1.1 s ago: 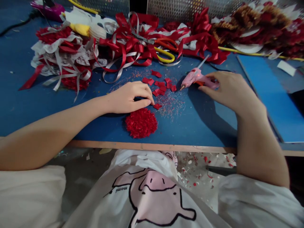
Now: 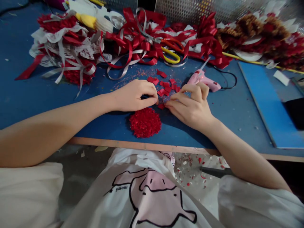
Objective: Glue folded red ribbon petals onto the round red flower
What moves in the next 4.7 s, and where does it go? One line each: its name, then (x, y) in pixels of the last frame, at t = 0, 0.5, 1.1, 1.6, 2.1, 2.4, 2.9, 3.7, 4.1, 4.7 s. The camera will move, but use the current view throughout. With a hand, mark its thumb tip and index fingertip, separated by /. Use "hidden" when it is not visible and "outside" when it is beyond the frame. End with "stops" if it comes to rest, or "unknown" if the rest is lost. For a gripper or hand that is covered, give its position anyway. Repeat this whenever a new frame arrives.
small red ribbon petal: (161, 106) (162, 104) (167, 105) (168, 102) (168, 102) (167, 102) (172, 100) (171, 99) (175, 97) (171, 102)
left hand: (156, 100)/(156, 105) (157, 100)/(155, 105) (164, 99)/(165, 104) (164, 102)/(164, 104) (164, 102)/(164, 103) (164, 102)/(164, 104) (172, 105)/(170, 100) (168, 101)/(169, 101) (165, 103)/(174, 100) (172, 103)/(168, 101)
right hand: (169, 103)/(167, 104) (168, 101)/(166, 100) (176, 105)/(168, 100) (178, 102)/(174, 94) (170, 101)/(165, 100) (169, 101)/(165, 101) (174, 100)/(171, 100) (173, 100)/(170, 101) (177, 98)/(176, 96) (173, 99)/(167, 101)

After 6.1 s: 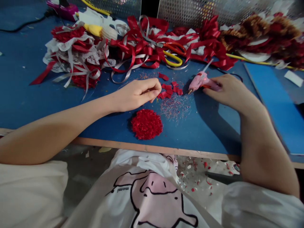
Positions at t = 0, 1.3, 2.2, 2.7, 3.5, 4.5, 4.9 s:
pink hot glue gun: (200, 80) (179, 109) (173, 104) (178, 99) (201, 85) (191, 85) (191, 85)
small red ribbon petal: (160, 91) hidden hidden hidden (162, 91) (173, 99) (169, 105)
left hand: (158, 95)/(156, 99) (160, 100)/(159, 101) (161, 106)/(161, 106) (160, 106)/(159, 108) (163, 92)/(161, 97) (148, 120)/(149, 115) (138, 136)/(157, 118)
right hand: (198, 91)/(209, 90) (178, 111)/(176, 102) (177, 109)/(175, 109) (178, 108)/(182, 107) (198, 94)/(208, 81) (176, 99)/(175, 99) (173, 104)/(172, 104)

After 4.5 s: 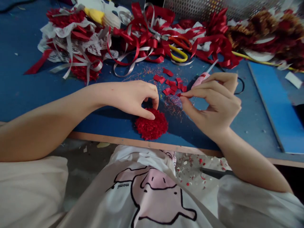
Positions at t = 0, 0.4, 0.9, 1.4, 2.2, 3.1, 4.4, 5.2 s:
pink hot glue gun: (201, 80) (201, 80) (201, 80) (201, 80) (201, 80) (201, 80) (201, 80) (226, 68)
round red ribbon flower: (152, 124) (152, 123) (160, 110) (159, 110) (159, 110) (164, 101) (147, 98) (145, 100)
small red ribbon petal: (180, 95) (175, 101) (170, 108) (166, 112) hidden hidden hidden hidden
left hand: (152, 116)/(152, 111) (142, 132)/(161, 115) (157, 123)/(165, 102) (158, 121)/(165, 103) (157, 123)/(165, 104) (162, 116)/(171, 91) (162, 97)/(160, 92) (156, 76)/(155, 76)
right hand: (183, 96)/(182, 96) (179, 101)/(179, 100) (173, 106)/(171, 107) (171, 112)/(167, 111) (172, 115)/(168, 114) (209, 89)/(201, 91) (207, 90)/(216, 87) (220, 82)/(227, 76)

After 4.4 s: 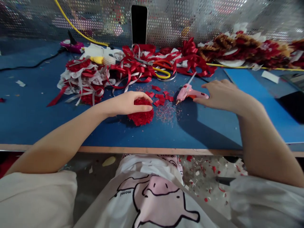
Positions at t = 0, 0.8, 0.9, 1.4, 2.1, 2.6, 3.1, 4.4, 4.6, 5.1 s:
pink hot glue gun: (188, 92) (199, 80) (199, 79) (189, 89) (181, 99) (181, 99) (183, 98) (192, 96) (190, 98) (190, 102)
small red ribbon petal: (150, 95) (150, 95) (151, 94) (167, 120) stops
left hand: (152, 109)/(151, 105) (147, 93)/(146, 93) (147, 91)/(145, 92) (165, 114)/(163, 110) (165, 133)/(165, 125) (166, 136)/(168, 127) (166, 135)/(168, 126) (165, 134)/(166, 123) stops
right hand: (192, 97)/(199, 94) (199, 90)/(204, 84) (199, 89)/(203, 84) (191, 97)/(190, 92) (184, 106)/(189, 104) (185, 107)/(189, 104) (189, 104)/(187, 101) (188, 100)/(191, 89) (188, 101)/(190, 91) (189, 103)/(189, 93)

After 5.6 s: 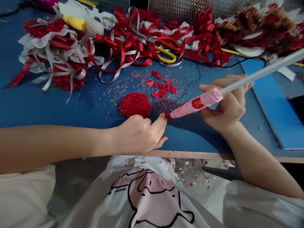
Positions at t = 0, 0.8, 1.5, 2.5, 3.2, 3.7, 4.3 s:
pink hot glue gun: (200, 103) (209, 91) (194, 84) stops
left hand: (164, 135)/(166, 119) (164, 135)/(165, 120) (163, 135)/(165, 121) (164, 131)/(159, 126) (162, 125)/(163, 116) (159, 117)/(165, 116) (160, 118)/(165, 116)
right hand: (197, 100)/(197, 89) (203, 95)/(210, 78) (192, 103)/(183, 102) (181, 116)/(172, 115) (181, 117)/(174, 116) (179, 110)/(181, 110) (174, 112)/(172, 113)

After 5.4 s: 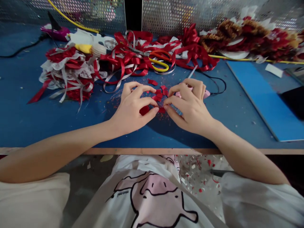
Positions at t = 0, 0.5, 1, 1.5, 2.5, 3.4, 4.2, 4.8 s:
left hand: (154, 107)/(155, 107) (154, 107)/(155, 112) (157, 108)/(158, 113) (157, 110)/(157, 116) (160, 111)/(161, 113) (159, 110)/(160, 113) (158, 109)/(160, 111) (139, 85)/(144, 80)
right hand: (169, 106)/(165, 105) (170, 104)/(163, 102) (165, 108)/(162, 108) (166, 110)/(162, 109) (167, 111)/(164, 111) (164, 113)/(167, 110) (165, 111)/(165, 109) (169, 108)/(170, 109)

